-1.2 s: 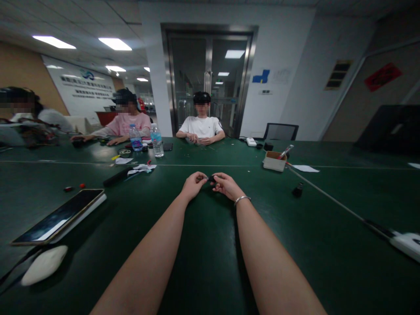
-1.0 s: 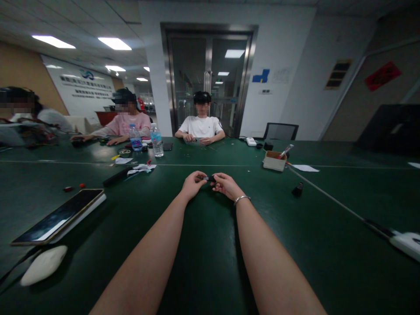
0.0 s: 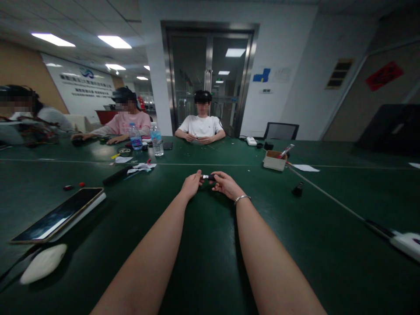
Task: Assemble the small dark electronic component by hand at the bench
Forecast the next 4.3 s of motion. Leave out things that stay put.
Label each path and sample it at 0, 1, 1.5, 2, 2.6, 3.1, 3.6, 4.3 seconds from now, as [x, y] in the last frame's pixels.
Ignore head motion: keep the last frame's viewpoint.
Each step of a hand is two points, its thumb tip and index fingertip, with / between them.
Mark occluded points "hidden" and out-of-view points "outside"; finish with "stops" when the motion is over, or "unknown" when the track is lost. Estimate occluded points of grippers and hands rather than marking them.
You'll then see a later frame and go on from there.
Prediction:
left hand: [201, 170]/[205, 178] [206, 176]/[205, 179] [204, 174]/[203, 183] [202, 171]/[205, 177] [208, 180]/[207, 176] [208, 177]/[206, 178] [206, 175]/[205, 180] [205, 174]/[204, 182]

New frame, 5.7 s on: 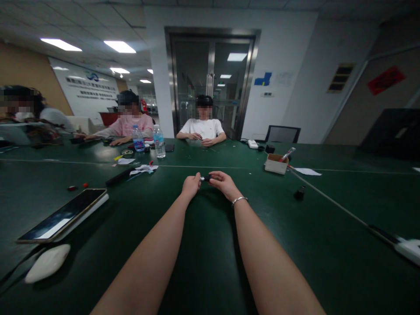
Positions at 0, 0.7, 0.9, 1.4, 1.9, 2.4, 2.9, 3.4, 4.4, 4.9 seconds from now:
left hand: [199, 172]/[200, 185] [207, 180]/[208, 178] [206, 180]/[207, 180] [206, 176]/[207, 184] [204, 174]/[206, 182] [201, 173]/[202, 181] [201, 172]/[202, 182] [206, 179]/[204, 176] [203, 175]/[204, 185] [203, 177]/[203, 178]

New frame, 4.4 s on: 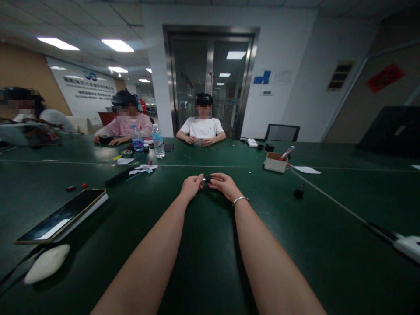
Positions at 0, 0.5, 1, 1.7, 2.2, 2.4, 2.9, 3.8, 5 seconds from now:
left hand: [203, 174]/[203, 184] [203, 176]/[203, 177] [203, 176]/[202, 173] [202, 174]/[203, 176] [204, 175]/[202, 179] [203, 174]/[201, 182] [204, 175]/[200, 185] [205, 176]/[204, 176] [205, 176]/[203, 177]

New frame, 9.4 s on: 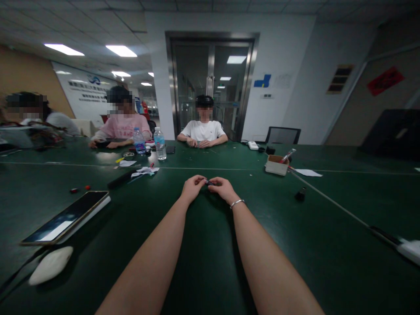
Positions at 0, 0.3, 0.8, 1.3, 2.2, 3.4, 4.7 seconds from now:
left hand: [206, 180]/[206, 179] [207, 180]/[204, 182] [206, 178]/[201, 188] [206, 179]/[203, 183] [204, 179]/[203, 186] [204, 177]/[202, 188] [204, 182]/[206, 181]

